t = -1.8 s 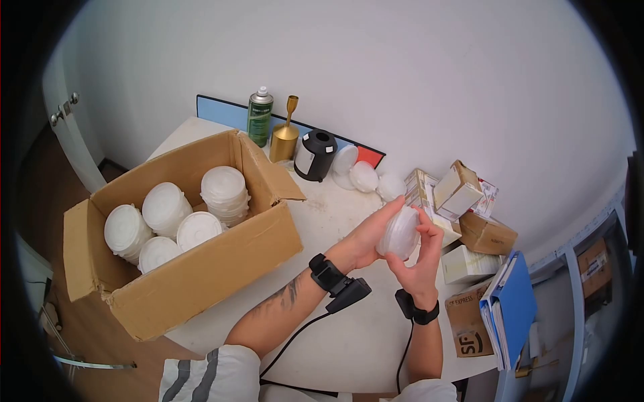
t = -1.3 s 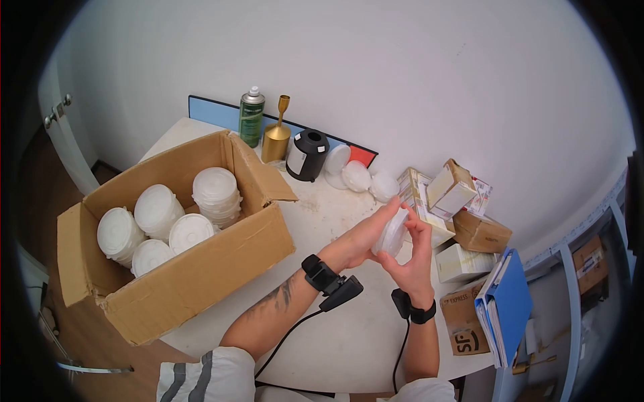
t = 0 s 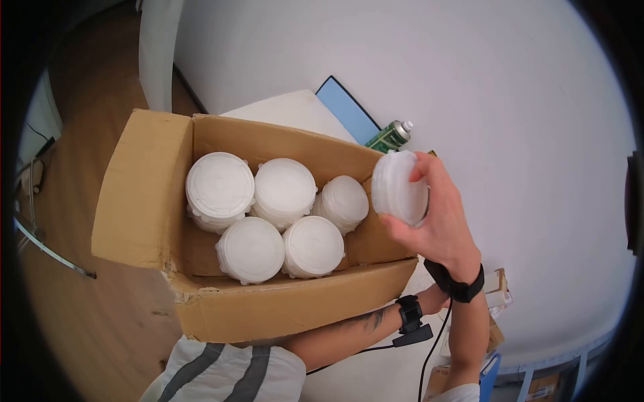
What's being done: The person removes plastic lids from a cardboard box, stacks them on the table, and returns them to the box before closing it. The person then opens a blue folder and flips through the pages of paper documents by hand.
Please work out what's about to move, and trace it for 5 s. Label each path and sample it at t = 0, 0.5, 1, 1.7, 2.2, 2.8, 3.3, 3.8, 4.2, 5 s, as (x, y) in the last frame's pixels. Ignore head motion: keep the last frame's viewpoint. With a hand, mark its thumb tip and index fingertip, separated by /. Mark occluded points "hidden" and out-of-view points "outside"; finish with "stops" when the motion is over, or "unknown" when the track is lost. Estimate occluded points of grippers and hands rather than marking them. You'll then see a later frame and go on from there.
stack of translucent plastic lids: (399, 188) (360, 216) (352, 200) (338, 200) (330, 214) (342, 210) (335, 212) (336, 215) (341, 211) (352, 194)
left hand: (463, 276)/(474, 276) (469, 262)/(470, 285) (469, 278)/(480, 277) (455, 293)/(464, 276) (460, 281)/(463, 280) (475, 270)/(474, 277) (467, 282)/(469, 276) (468, 288)/(469, 277) (471, 277)/(471, 278) (459, 279)/(461, 276)
right hand: (389, 220)/(414, 178) (368, 230)/(369, 199) (358, 222)/(352, 189) (354, 227)/(341, 182) (355, 231)/(327, 193) (364, 232)/(341, 185) (353, 233)/(336, 196) (355, 232)/(338, 197) (351, 227)/(340, 185) (368, 220)/(364, 160)

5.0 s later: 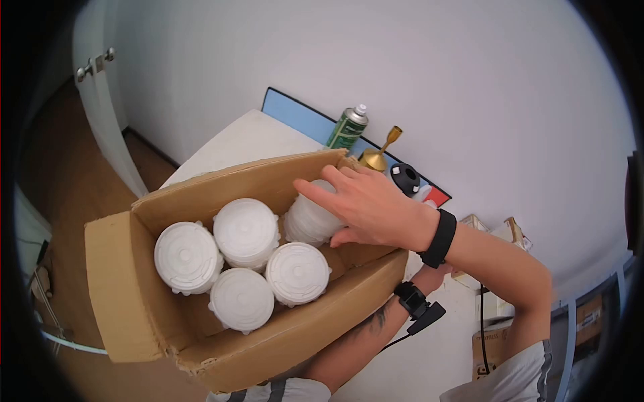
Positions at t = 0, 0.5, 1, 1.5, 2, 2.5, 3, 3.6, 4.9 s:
stack of translucent plastic lids: hidden (430, 214) (439, 230) (450, 246) (326, 251) (241, 298) stops
stack of translucent plastic lids: hidden hidden (452, 226) (452, 226) (452, 226) (452, 226) (452, 226) (442, 227) (311, 258)
left hand: (460, 249)/(462, 244) (450, 231)/(449, 238) (428, 226)/(423, 225) (451, 229)/(442, 229) (432, 220)/(446, 232) (432, 211)/(444, 224) (443, 217)/(448, 230) (432, 229)/(428, 218) (433, 212)/(443, 228)
right hand: (337, 231)/(308, 177) (431, 224)/(444, 202) (447, 235)/(452, 226) (441, 266)/(455, 245) (316, 333)/(313, 239) (254, 342)/(246, 297) (306, 316)/(315, 273) (434, 239)/(449, 220) (321, 281)/(323, 231)

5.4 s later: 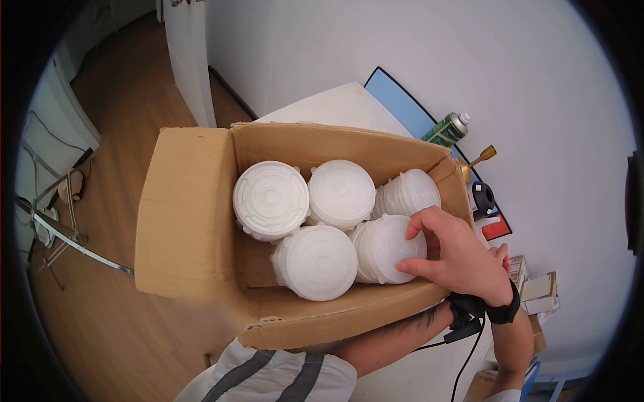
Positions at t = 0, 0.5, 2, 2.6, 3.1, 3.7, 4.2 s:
thin stack of white plastic lids: hidden hidden (492, 255) (550, 252) (286, 198) stops
left hand: (505, 241)/(505, 257) (505, 244)/(505, 255) (503, 262)/(491, 245) (500, 264)/(501, 252) (501, 260)/(497, 246) (498, 254)/(493, 244) (510, 255)/(506, 253)
right hand: (407, 258)/(418, 231) (479, 226)/(480, 210) (491, 265)/(489, 255) (547, 254)/(553, 243) (363, 231)/(364, 171) (401, 174)/(396, 142) (502, 272)/(512, 251)

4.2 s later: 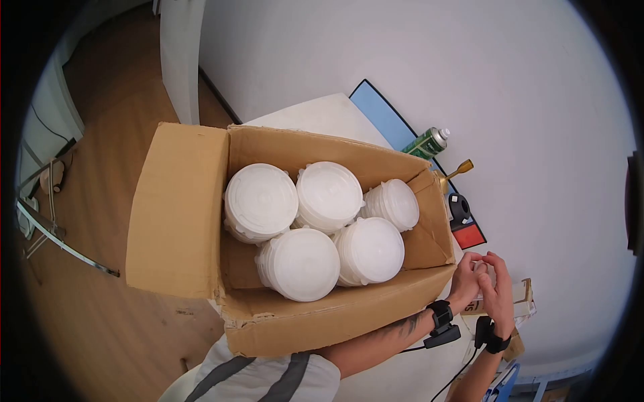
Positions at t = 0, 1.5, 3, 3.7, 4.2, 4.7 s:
stack of translucent plastic lids: (484, 277) (272, 261) (377, 339) stops
large cardboard box with shipping labels: (312, 236) (312, 236) (348, 255) (363, 309) (388, 317) (371, 304)
left hand: (485, 261)/(481, 260) (489, 248)/(488, 258) (411, 362)/(420, 357) (234, 287)/(237, 261) (377, 365)/(368, 343) (377, 325)/(359, 252)
right hand: (478, 276)/(487, 257) (309, 283)/(280, 235) (456, 322)/(438, 302) (478, 393)/(472, 357) (501, 382)/(511, 352) (462, 359)/(450, 341)

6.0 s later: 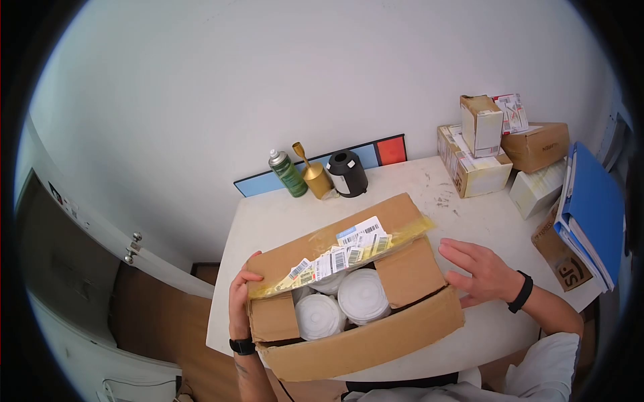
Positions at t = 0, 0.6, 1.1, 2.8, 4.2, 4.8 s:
large cardboard box with shipping labels: (350, 288) (343, 265) (350, 262) hidden (224, 297) (227, 301)
blue document folder: (592, 213) (592, 213) (592, 213) (592, 213) (598, 212) (535, 235)
left hand: (253, 289)/(259, 280) (249, 286)/(259, 259) (258, 301)/(254, 268) unknown
right hand: (446, 305)/(439, 275) (413, 248)/(415, 197) (403, 214)/(403, 182) unknown

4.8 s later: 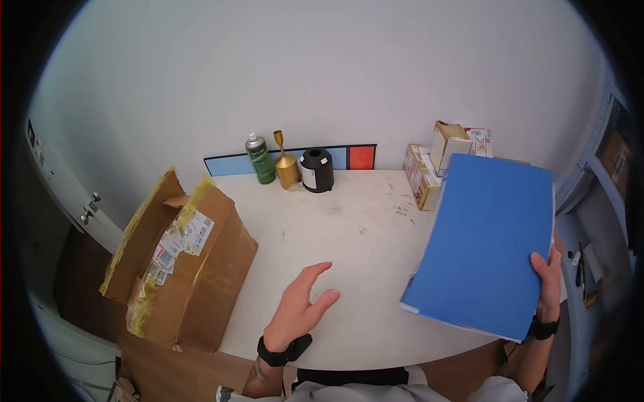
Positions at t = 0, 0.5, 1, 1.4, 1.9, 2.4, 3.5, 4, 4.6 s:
blue document folder: (486, 246) (356, 278) (348, 266) (315, 270) stops
white paper page: hidden hidden (344, 261) (307, 266) (327, 261) (315, 241) (300, 251) stops
white paper page: hidden hidden (373, 280) (373, 280) (373, 280) (373, 280) (373, 271) (369, 256) (307, 251)
left hand: (328, 291)/(324, 266) (335, 338)/(322, 293) (306, 329)/(294, 309) (307, 354)/(301, 359) (374, 340)/(375, 305) (374, 315)/(372, 280) (365, 341)/(369, 299) (342, 299)/(342, 289) (367, 336)/(370, 300)
right hand: (535, 256)/(531, 237) (397, 276)/(399, 266) (401, 198)/(395, 206) (394, 215)/(390, 219) (399, 223)/(395, 221) (390, 212)/(385, 195) (397, 222)/(391, 216) (408, 212)/(396, 203) (398, 221)/(389, 217)

